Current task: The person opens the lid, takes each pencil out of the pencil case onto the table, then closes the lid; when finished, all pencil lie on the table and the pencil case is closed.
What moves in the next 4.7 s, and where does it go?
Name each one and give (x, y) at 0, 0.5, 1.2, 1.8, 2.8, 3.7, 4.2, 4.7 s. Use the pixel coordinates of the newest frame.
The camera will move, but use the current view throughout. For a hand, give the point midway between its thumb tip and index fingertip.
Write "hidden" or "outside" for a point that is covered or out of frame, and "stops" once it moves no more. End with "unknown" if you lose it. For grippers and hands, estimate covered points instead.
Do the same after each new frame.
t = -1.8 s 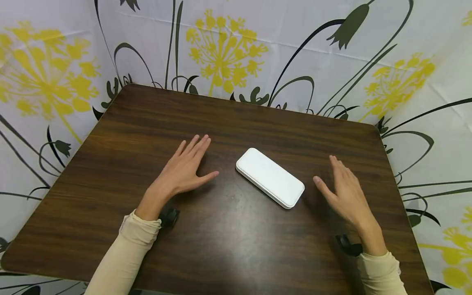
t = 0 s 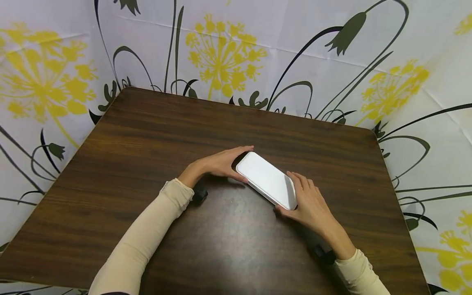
white pencil case lid: (266, 179) (269, 179) (273, 174) (286, 159) stops
red pencil: hidden hidden hidden (272, 174) (272, 174) (269, 175) (271, 172) (315, 171)
right hand: (272, 189) (280, 195) (286, 200) (306, 164) (273, 184) (272, 184) (275, 182) (317, 187)

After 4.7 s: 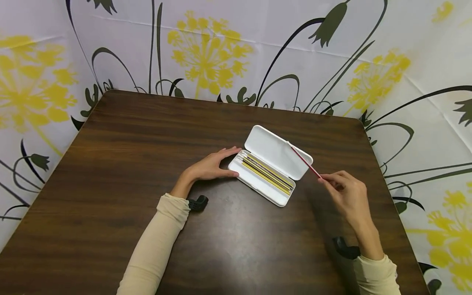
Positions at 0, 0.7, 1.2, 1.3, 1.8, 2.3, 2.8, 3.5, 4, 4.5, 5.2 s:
red pencil: (307, 163) (327, 172) (322, 181) (322, 181) (327, 187) stops
right hand: (310, 179) (329, 187) (322, 193) (321, 192) (324, 187) (302, 161) (275, 163) (265, 180) (267, 181) (268, 181) (270, 175)

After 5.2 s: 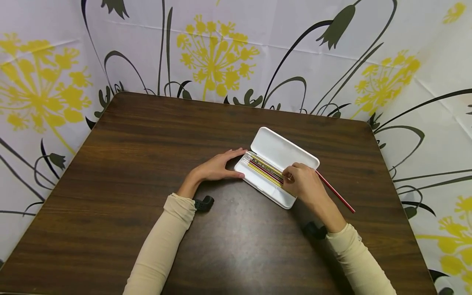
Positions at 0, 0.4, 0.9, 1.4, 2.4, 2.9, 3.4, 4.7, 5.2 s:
yellow pencil: (268, 166) (282, 149) (329, 151) (334, 162) (335, 185) stops
right hand: (276, 177) (288, 162) (329, 168) (336, 177) (333, 192) (317, 167) (283, 160) (269, 180) (270, 181)

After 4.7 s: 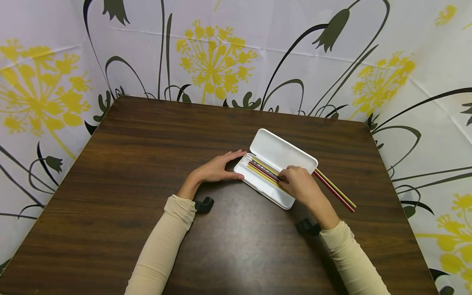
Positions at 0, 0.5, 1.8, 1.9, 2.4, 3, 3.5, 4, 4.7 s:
black pencil with white lettering: (268, 172) (268, 173) (323, 149) (331, 150) (333, 166) (331, 189) (332, 189) (336, 199) (336, 199)
right hand: (269, 181) (269, 182) (323, 163) (330, 165) (331, 179) (323, 193) (323, 194) (326, 184) (285, 159)

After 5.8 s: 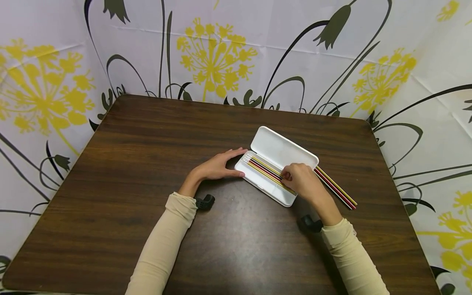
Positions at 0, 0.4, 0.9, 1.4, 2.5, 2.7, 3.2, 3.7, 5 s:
black pencil: (271, 172) (271, 172) (271, 172) (271, 173) (273, 172) (280, 164) (338, 151) (344, 173) (340, 189)
right hand: (272, 179) (273, 181) (281, 186) (280, 185) (287, 183) (297, 177) (352, 176) (357, 192) (290, 184)

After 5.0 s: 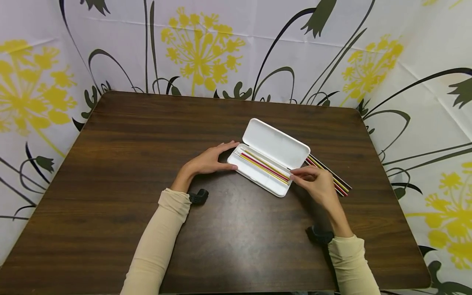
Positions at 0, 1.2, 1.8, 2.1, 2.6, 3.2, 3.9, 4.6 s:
yellow pencil: (264, 170) (262, 165) (271, 149) (309, 130) (327, 147) (317, 172) (317, 175) (337, 194)
right hand: (283, 174) (269, 173) (285, 161) (319, 149) (337, 165) (324, 182) (321, 188) (282, 171)

